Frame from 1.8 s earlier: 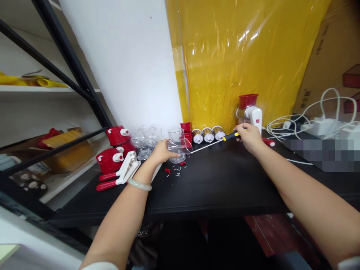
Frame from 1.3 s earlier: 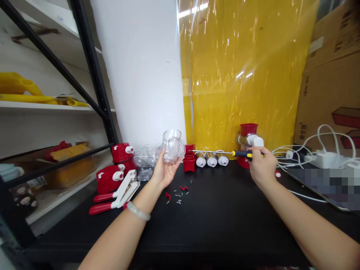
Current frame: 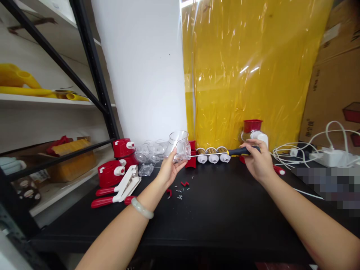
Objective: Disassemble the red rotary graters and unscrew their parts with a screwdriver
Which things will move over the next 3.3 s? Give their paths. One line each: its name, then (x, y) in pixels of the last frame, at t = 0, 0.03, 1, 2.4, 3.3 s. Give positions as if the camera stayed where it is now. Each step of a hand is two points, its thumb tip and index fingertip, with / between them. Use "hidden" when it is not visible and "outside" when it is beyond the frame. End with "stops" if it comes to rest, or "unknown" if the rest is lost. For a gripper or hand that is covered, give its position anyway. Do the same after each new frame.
black and yellow screwdriver: (224, 153) (224, 153) (216, 154) (220, 152) (219, 157)
clear plastic grater housing: (179, 146) (179, 146) (169, 146) stops
left hand: (176, 150)/(178, 150) (176, 150)/(177, 150) (177, 150)/(167, 153) stops
right hand: (246, 144)/(248, 142) (247, 144)/(247, 142) (235, 157)/(232, 149) (241, 148)/(242, 145) (236, 151)/(236, 152)

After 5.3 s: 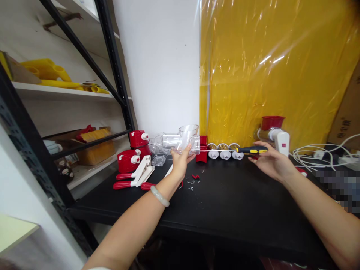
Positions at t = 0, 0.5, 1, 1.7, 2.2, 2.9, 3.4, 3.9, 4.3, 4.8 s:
black and yellow screwdriver: (232, 150) (231, 151) (230, 153) (231, 151) (234, 154) (234, 157) (238, 163) (231, 168) (235, 169) (235, 169)
clear plastic grater housing: (182, 140) (181, 139) (181, 140) (183, 139) (185, 139) (188, 139) (198, 148) (194, 146) (194, 145) (196, 149)
small clear plastic base piece: (196, 146) (196, 144) (196, 144) (197, 144) (203, 145) (206, 152) (211, 161) (207, 156) (207, 155) (208, 159)
left hand: (190, 145)/(180, 146) (189, 144)/(179, 145) (189, 144)/(179, 146) (190, 144)/(180, 146) (192, 145)/(183, 146) (197, 148)/(185, 146) (204, 155)/(193, 150) (202, 150)/(191, 151) stops
right hand: (257, 149)/(256, 144) (261, 146)/(253, 143) (260, 145)/(255, 146) (250, 149)/(253, 149) (253, 146)/(252, 153) (254, 149)/(252, 156) (257, 154)/(256, 160) (247, 174)/(245, 168) (202, 171)/(208, 145) (204, 170)/(212, 146)

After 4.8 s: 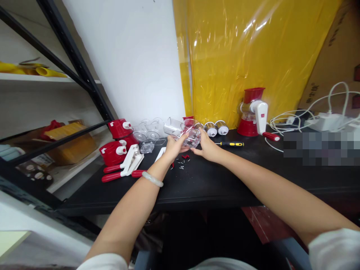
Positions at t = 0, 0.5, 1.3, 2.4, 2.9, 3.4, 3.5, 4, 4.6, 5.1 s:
clear plastic grater housing: (181, 130) (179, 130) (177, 127) (97, 123) (91, 127) (105, 135) (107, 135) (98, 135) stops
small clear plastic base piece: (194, 138) (202, 144) (199, 144) (141, 149) stops
left hand: (188, 133)/(177, 135) (185, 132)/(174, 134) (183, 131)/(172, 132) (111, 133)/(94, 131) (107, 136)/(91, 136) (116, 134)/(118, 136) (116, 134)/(119, 135) (109, 136)/(111, 136) (108, 137)/(110, 133) (107, 138)/(101, 140)
right hand: (191, 150)/(196, 126) (196, 152)/(197, 139) (196, 141)/(195, 142) (139, 152)/(142, 149) (139, 138)/(143, 139) (136, 138)/(138, 139) (138, 137)/(139, 134) (129, 143)/(138, 138) (124, 142)/(135, 139) (142, 152)/(139, 140)

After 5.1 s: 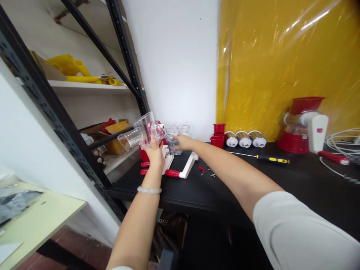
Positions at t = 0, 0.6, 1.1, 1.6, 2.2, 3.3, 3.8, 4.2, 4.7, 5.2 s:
clear plastic grater housing: (143, 132) (142, 133) (141, 133) (146, 132) (174, 126) (192, 128) (199, 130) (198, 134) (198, 134) (199, 130)
left hand: (152, 136)/(146, 136) (150, 137)/(145, 138) (150, 137)/(145, 138) (157, 135)/(147, 136) (177, 141)/(172, 136) (190, 149)/(183, 135) (181, 143)/(175, 140) (180, 144)/(175, 141) (181, 145)/(177, 143) (192, 155)/(185, 152)
right hand: (174, 151)/(172, 140) (175, 153)/(173, 148) (174, 154)/(176, 150) (178, 149)/(176, 146) (182, 129)/(186, 113) (192, 127)/(190, 112) (194, 128)/(200, 116) (190, 134)/(196, 123) (188, 132)/(196, 124) (198, 129)/(204, 122)

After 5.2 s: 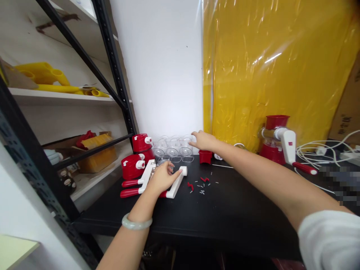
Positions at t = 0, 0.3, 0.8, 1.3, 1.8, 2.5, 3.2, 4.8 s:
black and yellow screwdriver: (228, 167) (243, 169) (244, 163) (250, 147) (242, 154) (240, 154) (241, 155) (239, 151)
white crank handle with red grip: (173, 189) (175, 185) (198, 155) (195, 154) (195, 156) (195, 156) (196, 157) (193, 155)
left hand: (181, 171)/(174, 167) (181, 180)/(177, 179) (202, 156)/(198, 155) (199, 154)/(194, 155) stops
right hand: (187, 143)/(193, 136) (248, 176)/(245, 167) (254, 166)/(255, 165) (265, 151)/(266, 151) (255, 158)/(256, 157) (254, 158)/(256, 157) (261, 146)/(259, 155) (265, 144)/(259, 149)

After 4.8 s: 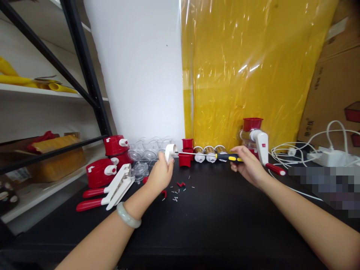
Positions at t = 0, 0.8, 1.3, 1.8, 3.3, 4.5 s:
right hand: (237, 148)/(233, 153) (234, 151)/(232, 161) (241, 145)/(236, 157) (239, 149)/(237, 152) (231, 157)/(231, 159) (236, 148)/(231, 157)

